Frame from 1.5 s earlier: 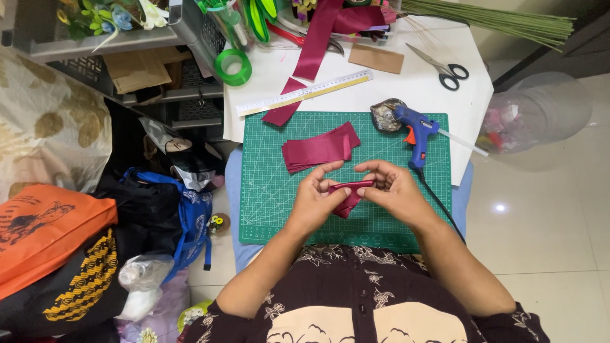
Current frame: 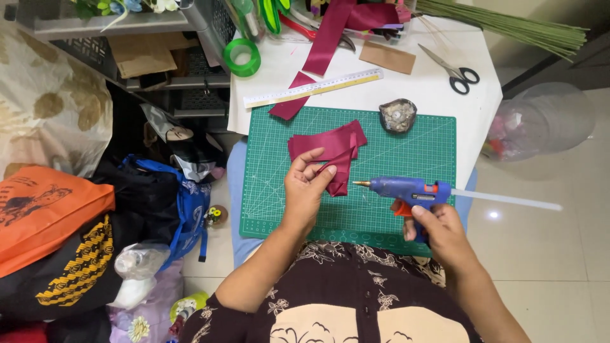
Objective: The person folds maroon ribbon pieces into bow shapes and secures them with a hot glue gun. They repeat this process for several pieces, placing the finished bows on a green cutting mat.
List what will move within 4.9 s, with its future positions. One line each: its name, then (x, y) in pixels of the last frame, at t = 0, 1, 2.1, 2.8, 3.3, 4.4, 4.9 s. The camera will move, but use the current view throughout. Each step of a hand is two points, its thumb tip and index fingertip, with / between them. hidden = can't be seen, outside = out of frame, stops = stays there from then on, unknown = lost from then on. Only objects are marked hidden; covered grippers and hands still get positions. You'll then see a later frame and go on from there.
blue hot glue gun: (412, 192) (407, 193) (421, 169) (423, 127) stops
folded maroon ribbon piece: (336, 173) (338, 176) (336, 174) (335, 171) (337, 173) (338, 162) (337, 161)
left hand: (336, 168)/(323, 149) (336, 168)/(328, 153) (332, 169)/(324, 153) (333, 167)/(321, 149) (336, 168)/(321, 148) (339, 158)/(324, 138) (340, 159)/(325, 137)
right hand: (411, 206)/(401, 218) (400, 206)/(397, 229) (411, 179)/(407, 198) (417, 137)/(429, 157) (374, 154)/(372, 145) (345, 159)/(350, 161) (345, 155)/(348, 155)

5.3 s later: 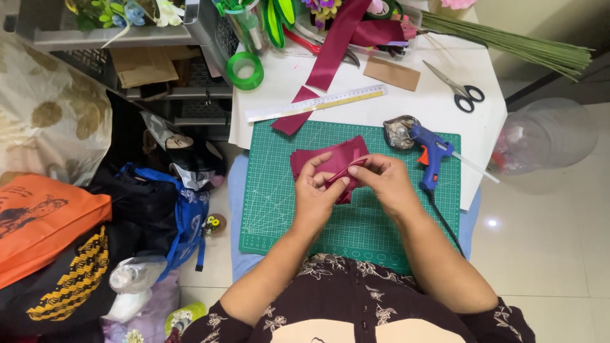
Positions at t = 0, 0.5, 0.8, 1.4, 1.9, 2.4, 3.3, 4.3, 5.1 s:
folded maroon ribbon piece: (344, 182) (345, 191) (346, 191) (344, 184) (347, 185) (349, 192) (344, 202) stops
left hand: (348, 180)/(331, 154) (347, 182)/(334, 160) (348, 182)/(334, 159) (347, 183)/(329, 156) (352, 190)/(333, 157) (353, 192)/(337, 161) (350, 194)/(340, 165) (346, 193)/(336, 163) (352, 210)/(332, 159)
right hand: (346, 169)/(348, 164) (356, 179)/(350, 177) (359, 182)/(350, 181) (370, 184)/(364, 162) (355, 175)/(357, 171) (359, 179)/(361, 172) (356, 192)/(351, 193) (354, 197)/(346, 195) (368, 191)/(360, 165)

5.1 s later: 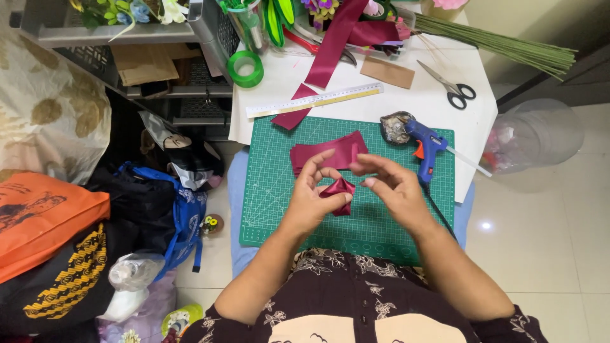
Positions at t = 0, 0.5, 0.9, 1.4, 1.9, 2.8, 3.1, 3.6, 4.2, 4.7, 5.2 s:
folded maroon ribbon piece: (339, 194) (342, 186) (348, 172) (350, 175) (350, 177) (314, 132) (297, 107) (306, 103) (340, 133) (326, 109) (326, 109)
maroon ribbon offcut: (295, 109) (295, 109) (295, 109) (295, 109) (295, 109) (295, 109) (295, 109) (295, 109) (295, 109) (295, 113) (332, 63)
left hand: (350, 200)/(331, 152) (354, 198)/(329, 146) (350, 184)/(330, 155) (349, 188)/(332, 154) (358, 191)/(335, 154) (314, 135)/(306, 116) (288, 104)/(289, 92) (292, 102)/(295, 89) (298, 135)/(293, 117) (283, 119)/(268, 106) (320, 49)/(319, 34)
right hand: (366, 181)/(358, 156) (356, 187)/(359, 158) (365, 177)/(374, 159) (359, 189)/(369, 159) (357, 186)/(372, 160) (365, 194)/(372, 180) (373, 188)/(378, 179) (383, 172)/(375, 174) (340, 137)/(346, 117) (342, 137)/(343, 126) (356, 203)/(357, 197)

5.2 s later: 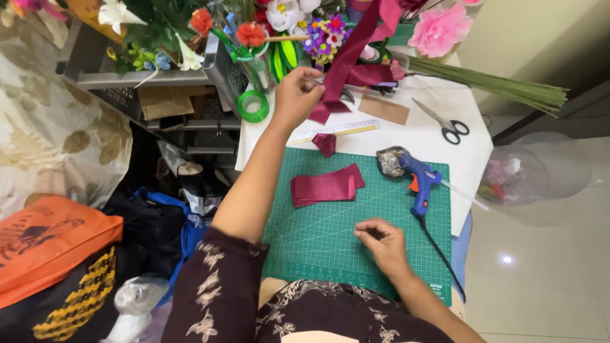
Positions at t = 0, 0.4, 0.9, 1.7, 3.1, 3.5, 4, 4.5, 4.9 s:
maroon ribbon piece: (323, 188) (323, 188) (323, 188) (328, 183) (339, 190) (334, 193) (336, 188) (343, 184) (345, 185)
maroon ribbon offcut: (329, 103) (309, 117) stops
left hand: (320, 89)/(319, 76) (303, 99)/(285, 77) (297, 156)/(299, 170) (330, 199)/(317, 161) (340, 191)/(355, 194) (355, 202)/(353, 191) (361, 206)/(352, 187) (357, 205)/(345, 189) (357, 205)/(343, 185)
right hand: (355, 232)/(355, 226) (362, 227)/(364, 220) (379, 204)/(372, 204) (344, 184)/(345, 179) (359, 209)/(363, 211) (354, 211)/(365, 209) (356, 212)/(358, 213) (360, 207)/(363, 209) (358, 212)/(366, 206)

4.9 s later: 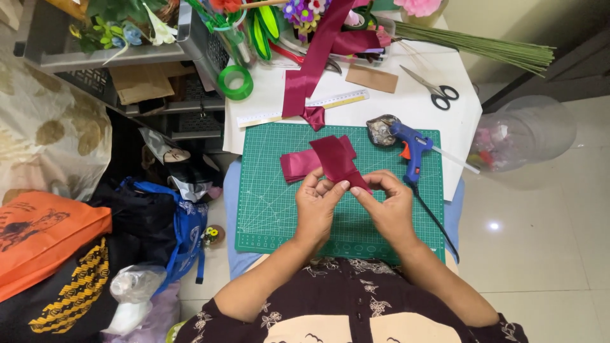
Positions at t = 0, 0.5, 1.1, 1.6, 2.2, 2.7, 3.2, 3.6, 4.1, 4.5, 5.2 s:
blue hot glue gun: (413, 139) (413, 139) (413, 139) (412, 141) (417, 198) (409, 202) (406, 203) (404, 203) (418, 176) (416, 137) (412, 138)
maroon ribbon piece: (336, 162) (345, 164) (345, 167) (338, 163) (329, 160) (334, 164) (336, 166) (337, 166) (332, 164) (324, 160) (329, 162)
left hand: (350, 182)/(335, 163) (351, 188)/(330, 175) (348, 191)/(347, 184) (342, 185)/(342, 177) (337, 183)/(336, 180) (338, 184)/(343, 184) (341, 186)/(345, 187) (340, 188)/(346, 188) (337, 189)/(340, 185) (326, 184)/(300, 150) (336, 185)/(304, 148)
right hand: (351, 188)/(359, 182) (358, 187)/(363, 184) (400, 185)/(404, 178) (408, 163)/(421, 156) (412, 209)/(404, 223) (399, 217)/(399, 235) (397, 217)/(403, 244) (394, 217)/(403, 245) (406, 189)/(405, 202) (412, 141)/(407, 154) (362, 182)/(357, 168)

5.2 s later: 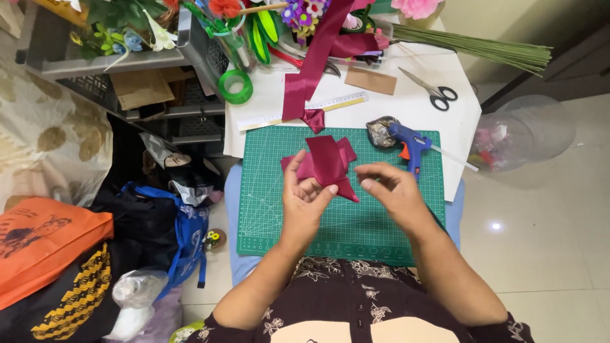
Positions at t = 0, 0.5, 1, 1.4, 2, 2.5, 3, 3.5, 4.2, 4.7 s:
blue hot glue gun: (411, 141) (411, 141) (411, 141) (411, 141) (411, 141) (411, 141) (422, 152) (393, 196) (386, 199) (385, 201)
maroon ribbon piece: (328, 164) (337, 167) (340, 168) (339, 169) (339, 170) (324, 162) (319, 160) (320, 159) (325, 162) (326, 162)
left hand: (336, 187)/(303, 150) (342, 194)/(309, 152) (345, 195)/(313, 151) (344, 191)/(313, 153) (343, 191)/(318, 155) (330, 181)/(304, 151) (325, 181)/(299, 152) (325, 181)/(296, 150) (330, 183)/(300, 151) (331, 183)/(301, 151)
right hand: (361, 183)/(356, 170) (347, 190)/(346, 189) (348, 189)/(349, 190) (346, 190)/(348, 188) (354, 187)/(354, 184) (437, 160)/(429, 174) (403, 178)/(409, 174) (388, 210)/(382, 208) (381, 212)/(384, 228) (378, 216)/(384, 234)

